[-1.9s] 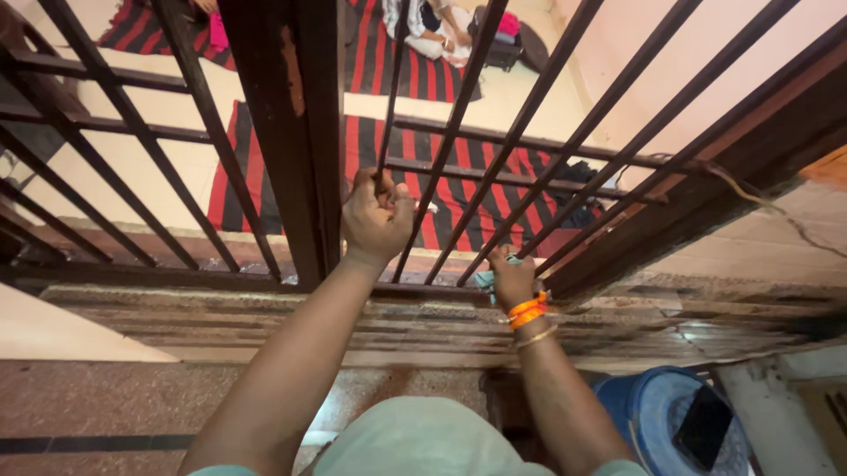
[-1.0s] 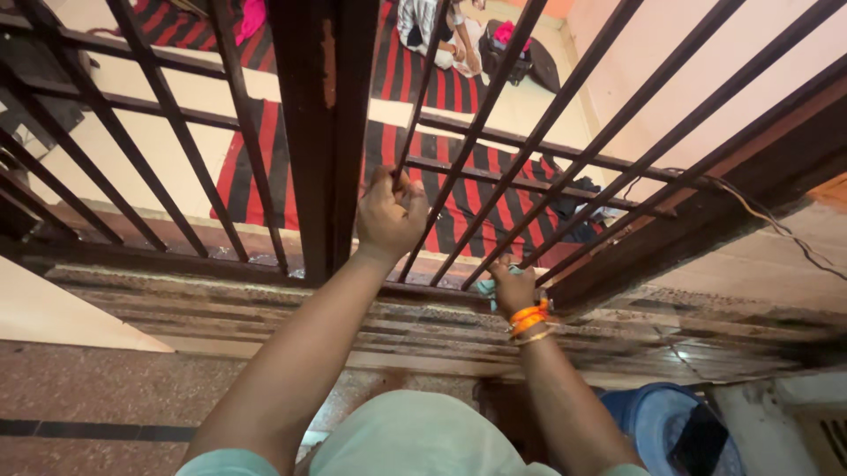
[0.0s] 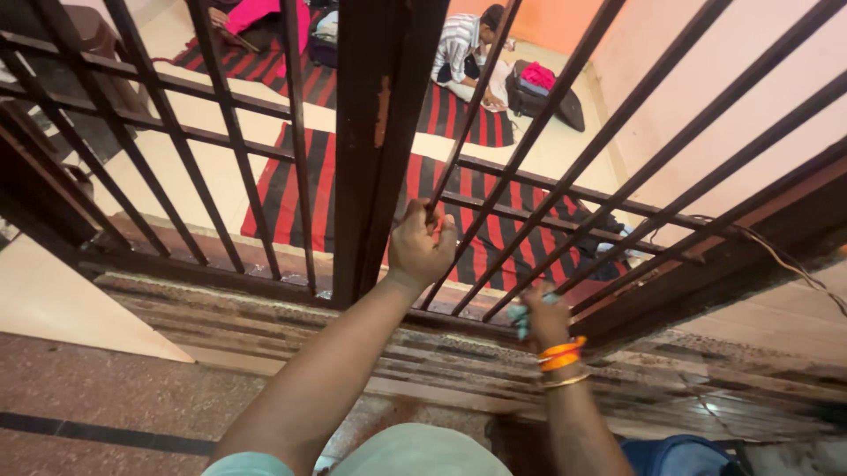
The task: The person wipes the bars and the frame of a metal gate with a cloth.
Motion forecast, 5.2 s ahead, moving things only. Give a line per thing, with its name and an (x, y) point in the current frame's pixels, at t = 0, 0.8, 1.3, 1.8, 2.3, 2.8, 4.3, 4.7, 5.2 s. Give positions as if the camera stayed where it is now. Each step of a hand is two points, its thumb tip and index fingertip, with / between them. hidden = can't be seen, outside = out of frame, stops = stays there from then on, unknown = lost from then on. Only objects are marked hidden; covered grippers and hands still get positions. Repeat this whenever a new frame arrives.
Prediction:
light teal cloth: (527, 313) (529, 311) (519, 314) (586, 267) (524, 311) (522, 315) (518, 323) (585, 267) (521, 314)
right hand: (528, 292)/(530, 296) (527, 297)/(525, 295) (521, 296)/(529, 294) (582, 248)/(586, 242) (529, 289)/(523, 296) (522, 292)/(526, 298) (512, 301)/(520, 309) (584, 245)/(586, 242) (525, 293)/(526, 302)

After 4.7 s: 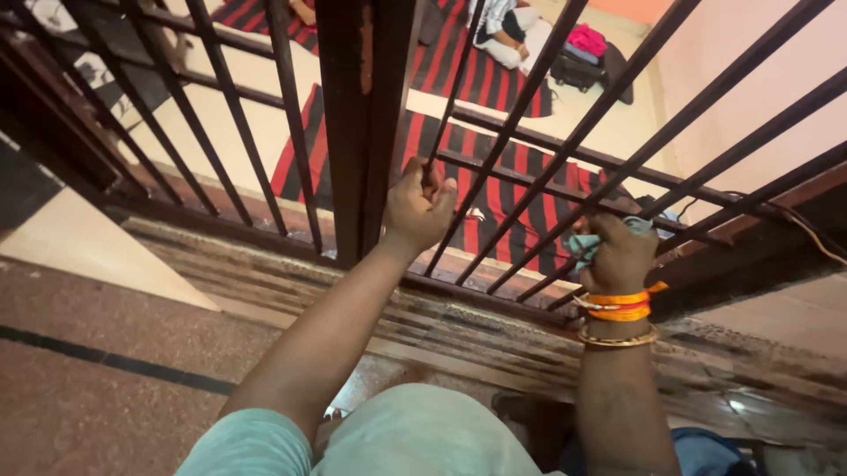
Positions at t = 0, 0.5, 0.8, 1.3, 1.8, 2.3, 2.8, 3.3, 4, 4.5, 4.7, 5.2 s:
light teal cloth: (596, 241) (528, 289) (585, 250) (569, 261) (515, 295) (573, 255) (571, 260) (514, 297) (512, 296) (560, 266) (514, 295) (577, 251)
right hand: (596, 217)/(599, 214) (535, 267)/(535, 277) (586, 227)/(593, 224) (571, 231)/(567, 241) (515, 276)/(519, 284) (576, 226)/(580, 235) (580, 230)/(574, 243) (526, 271)/(524, 279) (525, 271)/(531, 272) (567, 236)/(567, 237) (520, 273)/(520, 280) (582, 225)/(586, 228)

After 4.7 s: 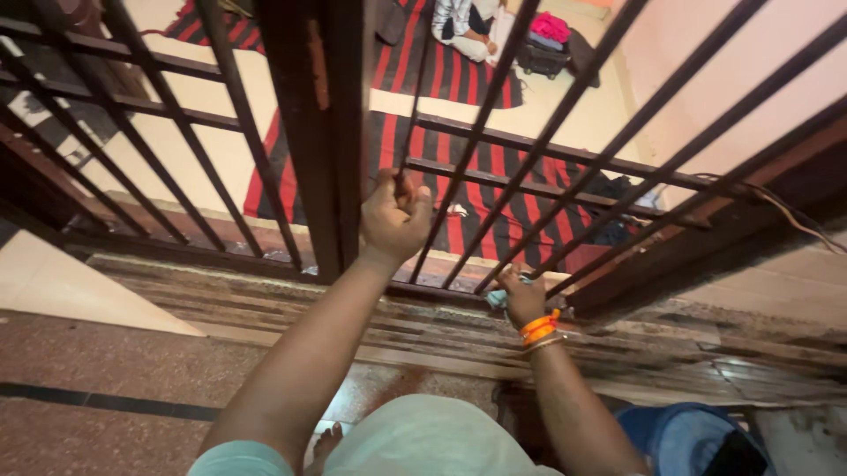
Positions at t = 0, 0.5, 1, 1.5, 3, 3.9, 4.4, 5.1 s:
light teal cloth: (503, 295) (561, 248) (565, 252) (504, 294) (515, 290) (564, 254) (506, 298) (498, 298)
right hand: (507, 272)/(507, 279) (564, 221)/(568, 224) (565, 226)/(569, 229) (523, 262)/(513, 273) (513, 270)/(520, 270) (559, 231)/(566, 231) (503, 273)/(507, 277) (497, 278)/(501, 282)

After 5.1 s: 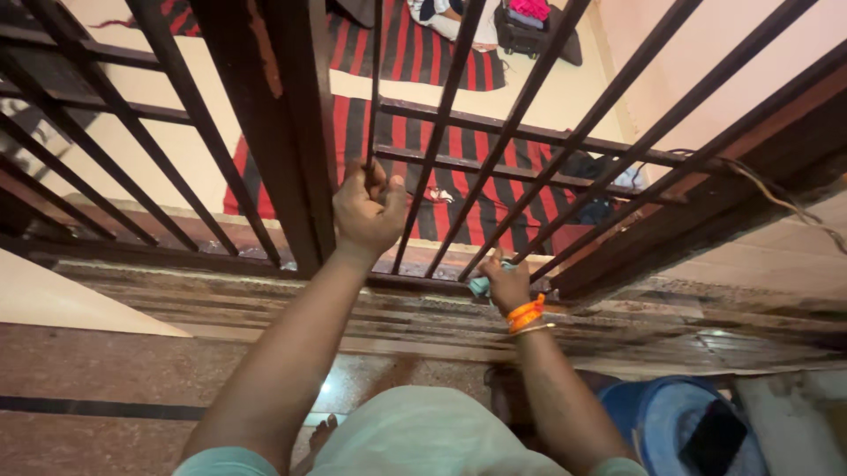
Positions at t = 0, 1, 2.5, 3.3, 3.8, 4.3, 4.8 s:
light teal cloth: (486, 282) (531, 240) (433, 217) (424, 271) (416, 282) (394, 210) (409, 214)
left hand: (399, 176)/(384, 179) (398, 180)/(380, 175) (398, 183)/(378, 172) (390, 180)/(379, 171) (381, 212)/(375, 211) (373, 226)/(369, 221) (378, 243)/(372, 229)
right hand: (484, 262)/(489, 265) (528, 238)/(537, 239) (424, 207)/(459, 190) (424, 225)/(425, 229) (428, 260)/(423, 274) (385, 187)/(409, 180) (404, 179)/(410, 187)

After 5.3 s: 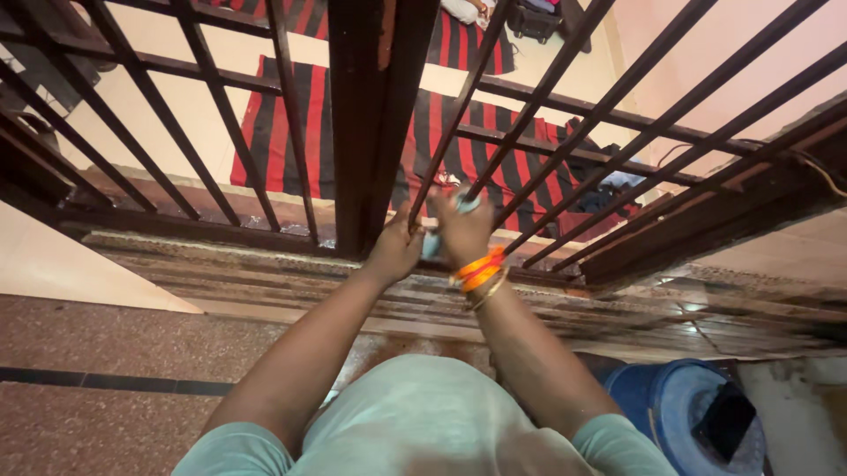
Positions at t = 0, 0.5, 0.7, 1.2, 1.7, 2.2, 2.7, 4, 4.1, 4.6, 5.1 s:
light teal cloth: (445, 225) (439, 235) (469, 197) (441, 233) (439, 235) (463, 194) (451, 266) (410, 212) (408, 217) (419, 153) (396, 232)
left hand: (422, 230)/(419, 213) (425, 229)/(423, 217) (425, 227)/(422, 219) (424, 228)/(420, 222) (427, 229)/(422, 222) (424, 231)/(430, 214) (432, 267)/(408, 228) (418, 272)/(424, 244) (415, 274)/(423, 252) (429, 275)/(434, 243) (395, 307)/(396, 286)
right hand: (433, 193)/(449, 204) (420, 217)/(433, 229) (451, 166)/(460, 181) (423, 215)/(431, 228) (425, 221)/(428, 220) (443, 179)/(457, 189) (459, 236)/(458, 228) (404, 224)/(426, 210) (400, 226)/(428, 208) (415, 170)/(430, 158) (397, 246)/(406, 224)

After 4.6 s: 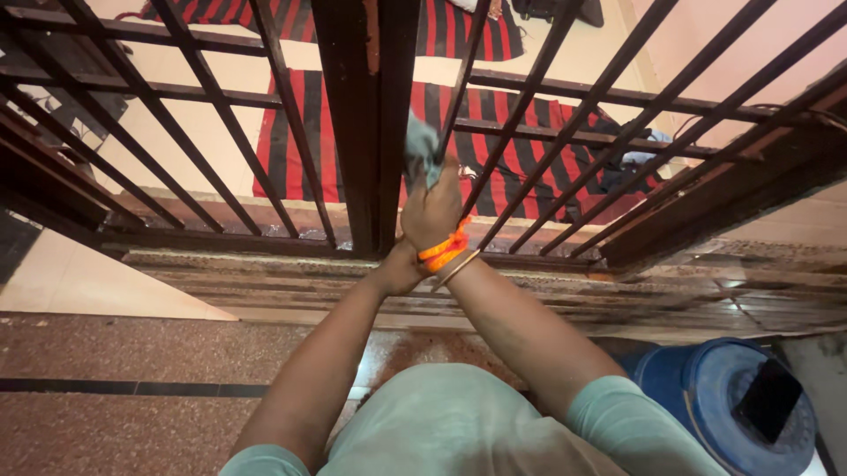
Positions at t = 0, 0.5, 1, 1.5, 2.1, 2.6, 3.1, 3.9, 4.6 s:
light teal cloth: (422, 148) (409, 227) (473, 261) (537, 201) (545, 175) (503, 214) (547, 162) (538, 173) (540, 177)
left hand: (444, 268)/(447, 236) (413, 301)/(413, 281) (469, 224)/(426, 174) (458, 160)/(455, 169) (468, 163)/(453, 177) stops
right hand: (420, 165)/(434, 152) (411, 242)/(418, 219) (461, 258)/(462, 246) (558, 197)/(553, 182) (542, 164)/(559, 148) (495, 189)/(488, 201) (524, 145)/(527, 155) (511, 154)/(523, 173) (516, 162)/(525, 166)

